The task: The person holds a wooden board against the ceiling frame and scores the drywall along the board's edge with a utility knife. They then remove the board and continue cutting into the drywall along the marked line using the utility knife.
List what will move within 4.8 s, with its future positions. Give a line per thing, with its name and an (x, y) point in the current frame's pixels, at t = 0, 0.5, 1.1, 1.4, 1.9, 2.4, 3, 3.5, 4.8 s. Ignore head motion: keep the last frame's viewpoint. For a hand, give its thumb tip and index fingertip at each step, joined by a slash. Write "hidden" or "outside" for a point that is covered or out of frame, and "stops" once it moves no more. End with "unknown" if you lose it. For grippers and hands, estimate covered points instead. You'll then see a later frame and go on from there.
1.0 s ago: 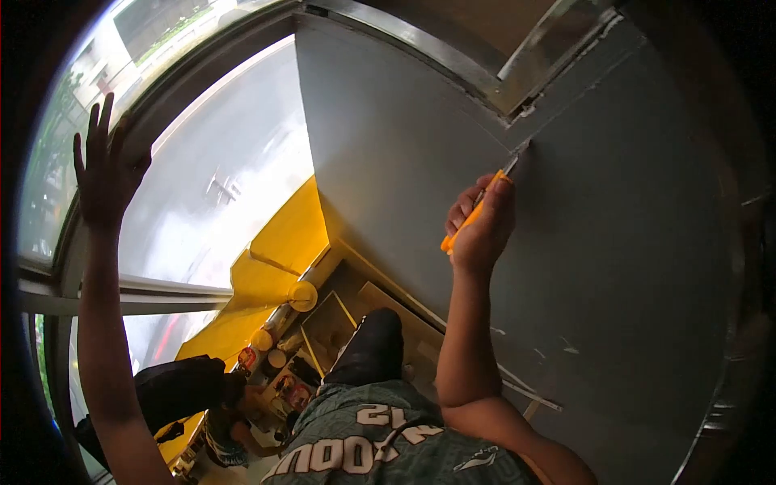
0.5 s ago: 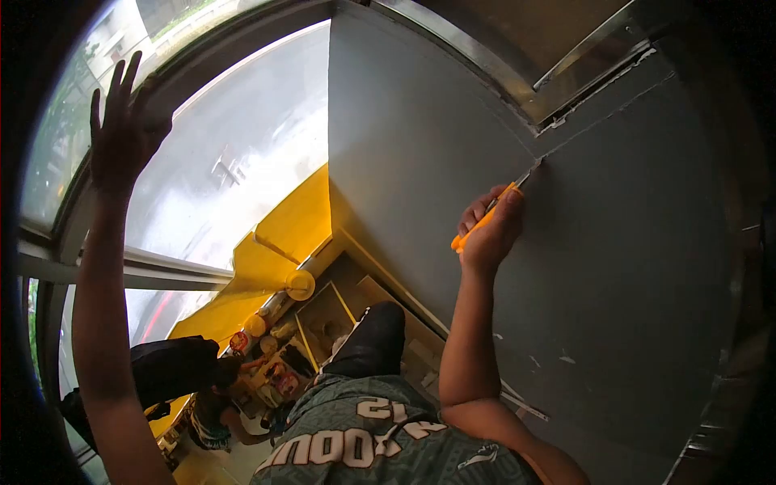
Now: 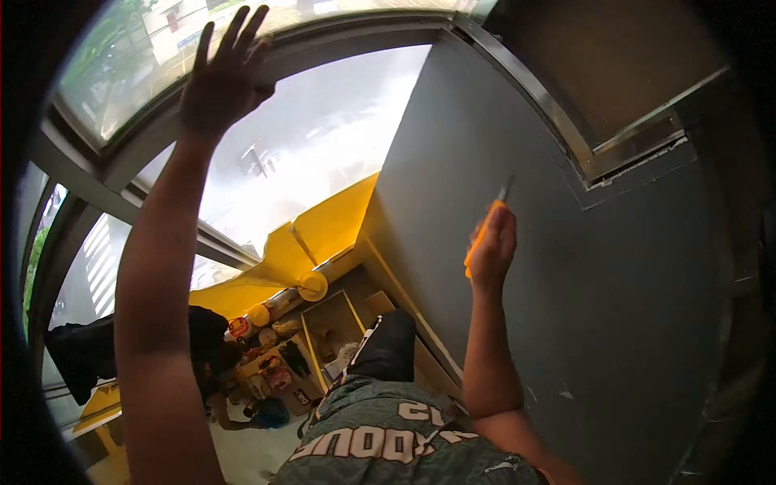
orange utility knife: (487, 228) (430, 93) (434, 87) (433, 86) (434, 84) (435, 89) (458, 108) (479, 131) (536, 213)
right hand: (507, 206)/(492, 212) (423, 59)/(419, 74) (426, 55)/(423, 68) (427, 48)/(424, 63) (433, 41)/(423, 53) (436, 45)/(426, 59) (460, 65)/(446, 81) (480, 86)/(466, 103) (541, 167)/(531, 175)

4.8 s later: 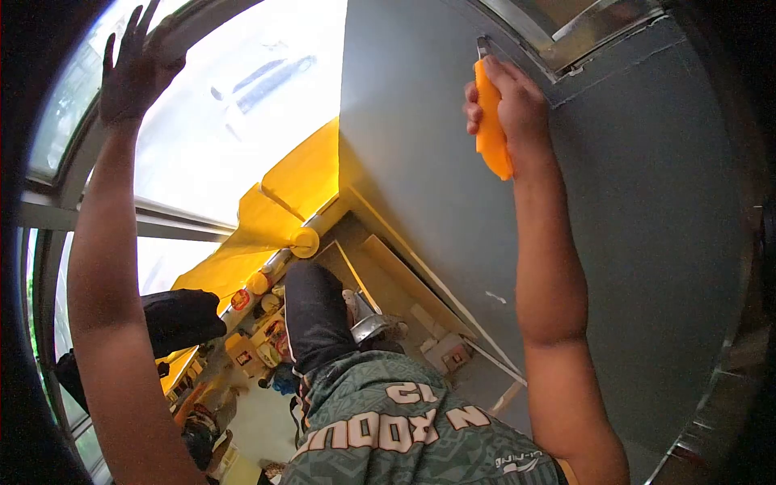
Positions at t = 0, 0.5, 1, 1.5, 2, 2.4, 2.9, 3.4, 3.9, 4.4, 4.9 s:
orange utility knife: (490, 112) (505, 128) (536, 168) (548, 182) (552, 194) (448, 130) (359, 4) (358, 4) (378, 16) (429, 50) (488, 100)
left hand: (169, 49)/(161, 16) (184, 40)/(178, 6) (182, 40)/(178, 4) (180, 42)/(174, 10) (172, 40)/(173, 7) (172, 45)/(166, 10) (176, 48)/(163, 17) (178, 50)/(164, 17) (179, 46)/(165, 14) stops
right hand: (485, 56)/(476, 69) (502, 72)/(492, 88) (540, 117)/(524, 121) (555, 131)/(538, 139) (561, 143)/(546, 152) (436, 73)/(432, 96) outside outside outside outside/(420, 15) (487, 42)/(478, 56)

